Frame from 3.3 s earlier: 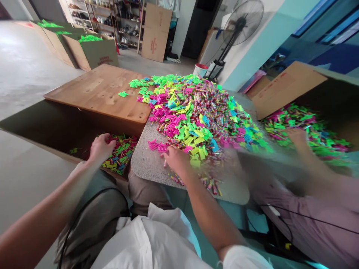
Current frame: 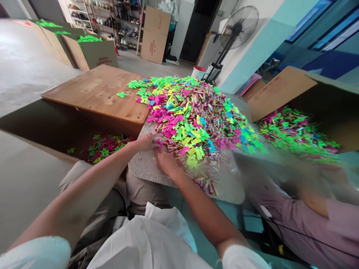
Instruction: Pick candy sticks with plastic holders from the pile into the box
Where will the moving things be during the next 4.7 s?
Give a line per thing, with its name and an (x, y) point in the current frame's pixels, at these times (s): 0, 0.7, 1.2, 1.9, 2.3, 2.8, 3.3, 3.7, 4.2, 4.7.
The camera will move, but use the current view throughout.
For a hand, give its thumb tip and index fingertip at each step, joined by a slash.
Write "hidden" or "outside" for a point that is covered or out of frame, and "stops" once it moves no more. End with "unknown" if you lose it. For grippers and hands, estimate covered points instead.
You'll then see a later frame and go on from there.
pink plastic holder: hidden (147, 142) (147, 146) (147, 147) (146, 149) (139, 146) hidden hidden hidden hidden
pink plastic holder: hidden hidden hidden hidden hidden hidden hidden (178, 144) (154, 145) (148, 152)
yellow plastic holder: hidden hidden hidden hidden hidden hidden hidden (186, 143) (142, 132) hidden
right hand: (159, 157)/(156, 154) (156, 152)/(154, 150) (154, 153)/(151, 150) (153, 153)/(150, 151) (151, 156)/(148, 155) (152, 156)/(149, 153) (168, 158)/(165, 153) (169, 159)/(168, 154) (162, 153)/(161, 149) (158, 154)/(154, 150)

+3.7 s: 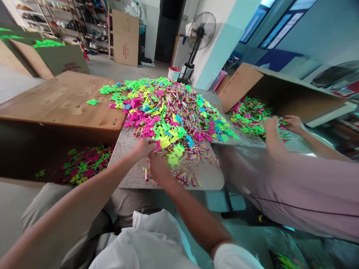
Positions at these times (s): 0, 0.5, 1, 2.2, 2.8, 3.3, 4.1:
pink plastic holder: (156, 146) (131, 150) (125, 160) (125, 161) (122, 161) (122, 164) (117, 165)
yellow plastic holder: (164, 143) (116, 139) hidden hidden hidden hidden hidden
bunch of candy sticks: hidden (142, 154) (135, 157) (137, 157) (133, 160) (133, 162) (129, 165)
left hand: (160, 144)/(155, 146) (130, 153)/(131, 151) (127, 156)/(129, 158) (119, 155)/(123, 158) (124, 162)/(125, 162) (124, 164)/(121, 167) (124, 166)/(124, 170)
right hand: (150, 162)/(150, 156) (141, 157)/(140, 154) (135, 159)/(131, 156) (135, 160)/(134, 158) (131, 162)/(131, 160) (131, 164)/(131, 162) (128, 166)/(127, 165)

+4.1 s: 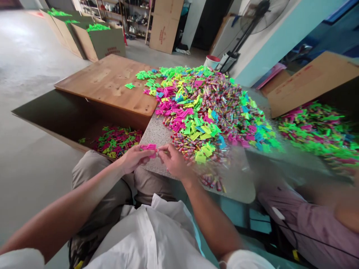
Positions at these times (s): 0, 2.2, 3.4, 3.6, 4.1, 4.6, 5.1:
yellow plastic holder: hidden (203, 152) (167, 144) (168, 145) (154, 141) hidden hidden
yellow plastic holder: hidden hidden (211, 149) (211, 149) (211, 149) (209, 147) (171, 157)
bunch of candy sticks: (160, 151) hidden (177, 150) (177, 150) hidden hidden hidden
left hand: (156, 151)/(154, 155) (199, 156)/(200, 147) (173, 148)/(170, 147) (174, 149)/(170, 148) (158, 144)/(156, 143) (141, 136)/(133, 129) (167, 158)/(173, 154)

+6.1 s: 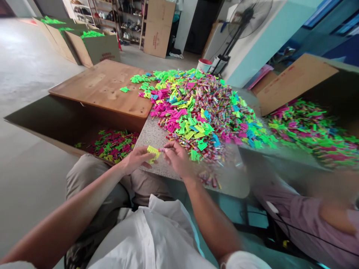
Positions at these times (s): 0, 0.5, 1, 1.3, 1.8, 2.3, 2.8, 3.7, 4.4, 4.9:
yellow plastic holder: (153, 152) (152, 150) (151, 151) (149, 154) (148, 152) (146, 154) (146, 156) (144, 156) (143, 155) hidden
bunch of candy sticks: (165, 150) (164, 150) (162, 153) (160, 155) (158, 154) (158, 155) (156, 157) (154, 157) (154, 156) hidden
left hand: (156, 154)/(156, 155) (156, 153)/(149, 159) (155, 153)/(148, 159) (151, 154)/(146, 160) (149, 156)/(146, 159) (148, 156)/(143, 161) (148, 155)/(145, 159) (146, 155)/(145, 157) (147, 157)/(144, 161) unknown
right hand: (166, 149)/(165, 149) (163, 151)/(162, 149) (163, 155)/(161, 153) (161, 155)/(160, 155) (158, 157)/(156, 155) (160, 155)/(159, 154) (159, 157)/(158, 155) (157, 157)/(157, 156) (155, 157)/(154, 157) (170, 152)/(170, 149)

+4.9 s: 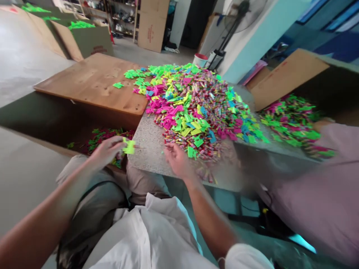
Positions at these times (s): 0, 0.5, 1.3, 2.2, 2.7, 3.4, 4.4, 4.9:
green plastic holder: (192, 152) (190, 151) (149, 142) (147, 141) (146, 141) (146, 142) (145, 144) (143, 143)
bunch of candy sticks: hidden hidden (176, 157) (156, 149) (155, 149) (155, 150) (152, 151) (151, 151)
right hand: (167, 150)/(166, 147) (188, 153)/(190, 148) (175, 158)/(179, 161) (156, 151)/(155, 152) (156, 151)/(154, 153) (155, 150)/(153, 154) (152, 151)/(150, 154) (149, 154)/(148, 154)

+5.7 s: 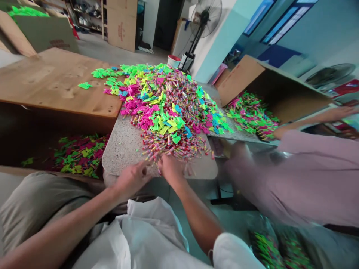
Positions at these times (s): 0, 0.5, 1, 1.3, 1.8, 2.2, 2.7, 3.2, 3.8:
green plastic holder: (176, 138) (176, 138) (176, 138) (177, 138) (140, 147) (128, 153) (126, 155) (125, 155) (123, 156)
bunch of candy sticks: hidden (182, 152) (162, 172) (163, 161) (155, 151) (139, 153) (135, 156) stops
left hand: (149, 173)/(149, 166) (165, 159)/(163, 154) (181, 141)/(176, 135) (178, 140)/(174, 135) (142, 149)/(141, 146) (129, 154)/(129, 153) (127, 157)/(126, 156) (129, 157)/(128, 157) (124, 157)/(126, 156)
right hand: (160, 162)/(162, 163) (182, 149)/(181, 149) (166, 176)/(164, 175) (165, 165)/(163, 165) (160, 153)/(159, 151) (141, 155)/(140, 154) (139, 157)/(138, 156) (136, 158)/(135, 158) (136, 156)/(135, 155)

